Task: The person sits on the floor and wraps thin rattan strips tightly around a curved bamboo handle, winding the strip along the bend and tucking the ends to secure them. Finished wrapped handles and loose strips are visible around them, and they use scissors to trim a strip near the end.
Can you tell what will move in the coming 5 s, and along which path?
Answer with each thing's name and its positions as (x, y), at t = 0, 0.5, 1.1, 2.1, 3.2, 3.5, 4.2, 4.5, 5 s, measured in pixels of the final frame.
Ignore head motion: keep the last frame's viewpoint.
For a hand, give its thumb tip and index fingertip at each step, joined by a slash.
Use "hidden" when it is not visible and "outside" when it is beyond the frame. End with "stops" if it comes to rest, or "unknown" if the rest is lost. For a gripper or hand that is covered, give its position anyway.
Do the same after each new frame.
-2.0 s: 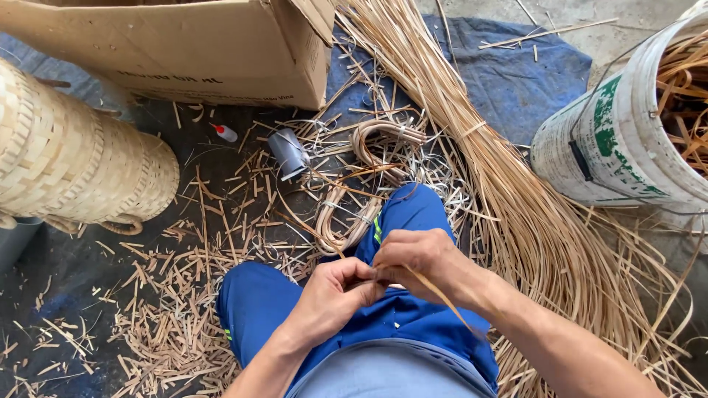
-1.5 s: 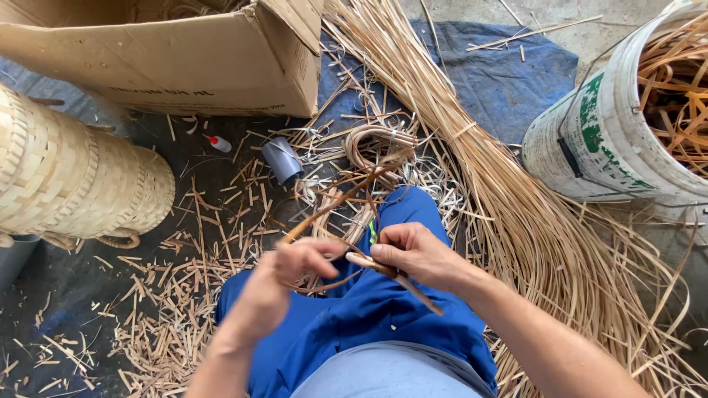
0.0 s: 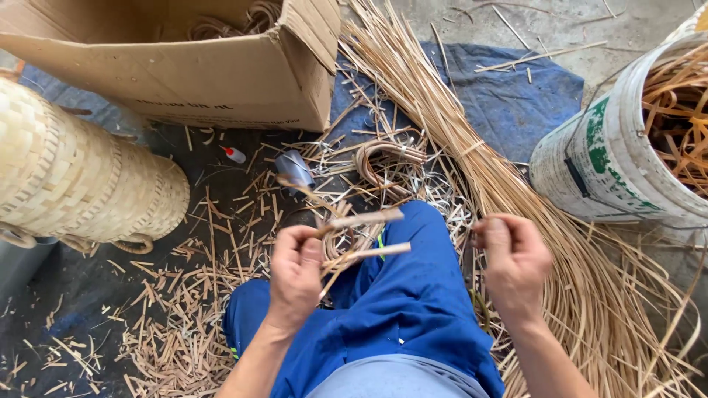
U-shaped bamboo handle: (321, 232) (296, 220) (277, 236) (371, 266) (382, 276) (385, 281) (383, 275) (361, 264) (380, 269)
thin brown rattan strip: (332, 276) (327, 251) (431, 170) (384, 236) (448, 352) (381, 315) (378, 325) (401, 242) (387, 255)
left hand: (327, 243)/(329, 239) (293, 232)/(297, 225) (274, 244)/(276, 238) (365, 272)/(361, 267) (376, 277)/(379, 276) (383, 283)/(389, 285) (369, 280)/(374, 271) (354, 263)/(359, 259) (368, 270)/(375, 264)
right hand: (480, 223)/(472, 223) (341, 282)/(330, 240) (470, 196)/(466, 186) (396, 308)/(399, 298) (387, 304)/(377, 290) (382, 279)/(382, 268) (367, 259)/(375, 269) (376, 315)/(382, 273) (407, 268)/(410, 254)

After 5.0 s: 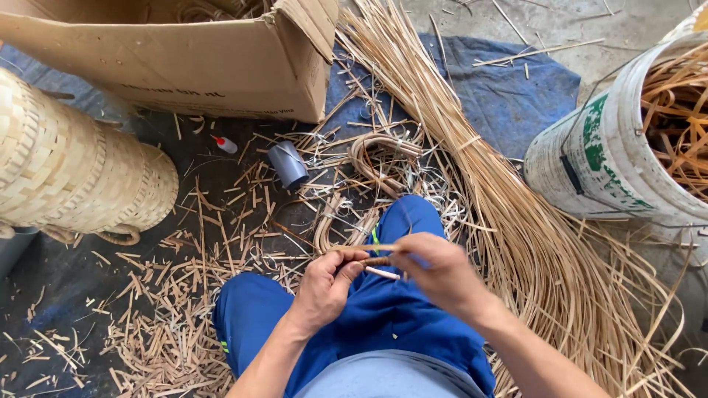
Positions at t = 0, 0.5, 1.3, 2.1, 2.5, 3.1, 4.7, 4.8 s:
U-shaped bamboo handle: (370, 262) (356, 245) (366, 254) (371, 263) (377, 268) (353, 247) (341, 249) (346, 251)
thin brown rattan strip: (376, 248) (420, 260) (365, 294) (353, 243) (360, 268) (355, 266) (432, 287) (432, 285)
left hand: (357, 264)/(365, 257) (345, 248)/(351, 244) (358, 258)/(362, 254) (365, 269)/(364, 271) (363, 274)/(362, 264) (344, 253)/(344, 246) (330, 258)/(332, 254) (334, 258)/(336, 253)
right hand: (396, 260)/(399, 246) (483, 243)/(484, 233) (384, 281)/(377, 284) (360, 251)/(361, 250) (360, 245)/(366, 260) (365, 283)/(372, 254) (626, 246)/(627, 229) (626, 246)/(627, 229)

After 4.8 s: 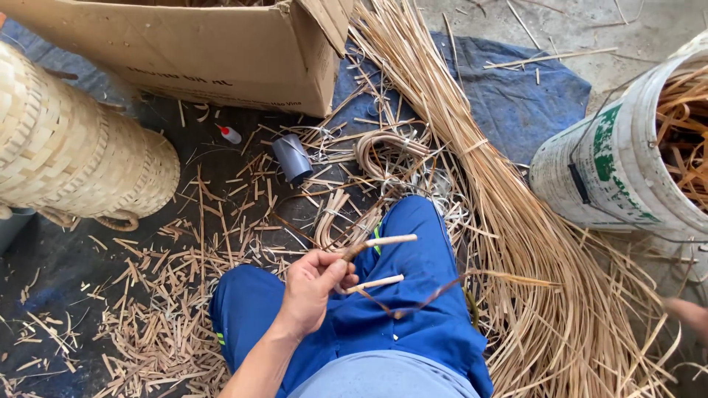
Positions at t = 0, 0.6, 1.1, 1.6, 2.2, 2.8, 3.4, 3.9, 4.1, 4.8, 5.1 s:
U-shaped bamboo handle: (351, 253) (378, 256) (372, 258) (380, 265) (380, 277) (381, 277) (380, 305) (357, 278) (351, 277) (343, 281) (345, 292)
thin brown rattan strip: (437, 293) (397, 293) (394, 300) (405, 352) (388, 243) (353, 295) (356, 274) (338, 308) (340, 301) (402, 310) (446, 316)
left hand: (338, 260)/(341, 255) (366, 266)/(370, 260) (362, 265)/(366, 259) (368, 275)/(373, 269) (379, 285)/(382, 287) (363, 281)/(358, 274) (364, 312)/(359, 296) (343, 285)/(350, 272) (338, 280)/(344, 268) (328, 288)/(334, 281) (331, 296)/(337, 290)
right hand: (642, 267)/(643, 250) (413, 309)/(415, 313) (401, 320)/(412, 333) (391, 314)/(372, 292) (383, 287)/(391, 277) (366, 250)/(372, 257) (364, 270)/(372, 284) (352, 353)/(369, 312) (344, 336)/(356, 333) (447, 313)/(455, 298) (363, 348)/(361, 315)

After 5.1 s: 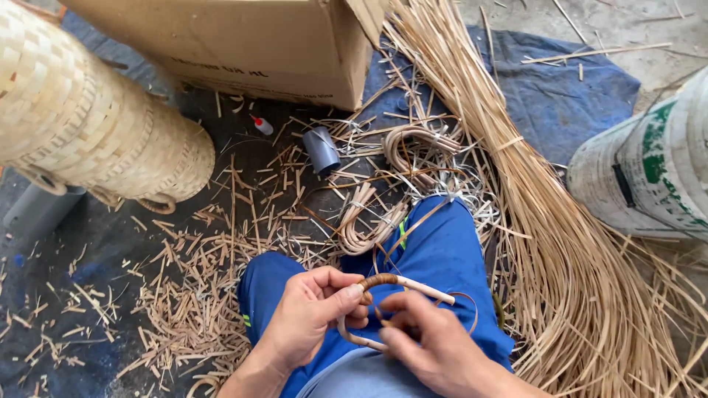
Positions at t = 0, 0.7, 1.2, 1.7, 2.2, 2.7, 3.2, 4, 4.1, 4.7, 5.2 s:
U-shaped bamboo handle: (368, 283) (395, 317) (377, 342) (366, 311) (372, 315) (378, 313) (374, 322) (383, 331) (387, 333) (386, 307) (368, 245)
thin brown rattan strip: (470, 315) (405, 287) (476, 301) (384, 311) (389, 306) (396, 308) (403, 315) (401, 326) (404, 330) (402, 315) (451, 277)
left hand: (354, 286)/(360, 280) (366, 344)/(389, 324) (359, 379)/(359, 364) (370, 324)/(372, 300) (373, 331)/(377, 304) (378, 329)/(383, 304) (381, 331)/(359, 299) (379, 350)/(385, 319) (386, 360)/(388, 326) (385, 323)/(388, 305) (354, 262)/(359, 246)
right hand: (383, 340)/(383, 307) (400, 350)/(400, 350) (405, 383)/(396, 365) (399, 323)/(391, 325) (408, 301)/(406, 320) (414, 302)/(413, 322) (425, 311)/(423, 330) (422, 320)/(423, 337) (425, 326)/(425, 341) (416, 318)/(411, 336) (382, 285)/(365, 288)

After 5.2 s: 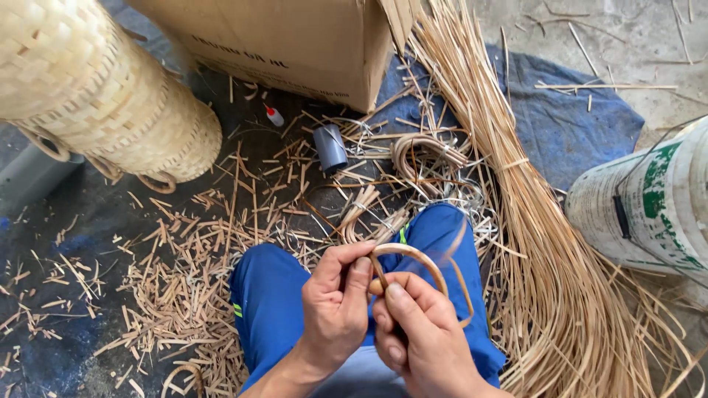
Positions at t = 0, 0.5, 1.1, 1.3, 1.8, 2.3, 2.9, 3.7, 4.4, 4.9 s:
U-shaped bamboo handle: (382, 250) (382, 240) (364, 232) (377, 248) (397, 268) (389, 238) (392, 232) (399, 248) (381, 203) (403, 238)
thin brown rattan strip: (462, 290) (456, 268) (375, 259) (387, 264) (392, 243) (394, 264) (390, 251) (495, 189) (390, 248) (393, 223)
left hand: (367, 265)/(373, 250) (368, 263)/(366, 249) (343, 248)/(348, 232) (355, 257)/(363, 245) (378, 276)/(387, 264) (378, 253)/(376, 239) (372, 251)/(378, 239) (386, 250)/(391, 248) (359, 223)/(369, 208) (380, 244)/(393, 235)
right hand: (393, 291)/(374, 293) (392, 278)/(383, 270) (402, 276)/(380, 295) (416, 272)/(398, 291) (398, 217)/(407, 234) (417, 298)/(406, 284) (404, 271)/(397, 267) (403, 229)/(402, 222) (404, 278)/(397, 269) (405, 218)/(401, 215)

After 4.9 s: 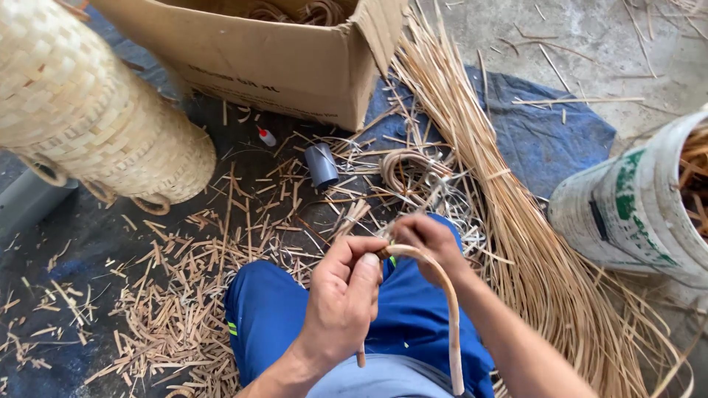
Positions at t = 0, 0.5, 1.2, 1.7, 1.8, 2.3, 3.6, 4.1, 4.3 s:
U-shaped bamboo handle: (395, 250) (386, 236) (369, 228) (365, 231) (373, 240) (379, 244) (374, 251) (382, 258) (385, 267)
thin brown rattan strip: (387, 238) (397, 271) (378, 262) (379, 260) (379, 255) (378, 262) (378, 297) (383, 271) (383, 237)
left hand: (373, 257)/(385, 248) (370, 243)/(370, 232) (350, 239)/(356, 231) (343, 240)/(351, 233) (352, 245)/(360, 238) (360, 249)/(368, 241) (357, 256)/(364, 251) (359, 262)/(366, 254) (368, 271)/(377, 265)
right hand: (399, 233)/(395, 230) (413, 309)/(405, 295) (390, 286)/(387, 283) (395, 279)/(390, 275) (395, 268)/(389, 268) (394, 296)/(389, 279) (391, 341)/(387, 320) (393, 275)/(391, 285) (391, 214)/(390, 217)

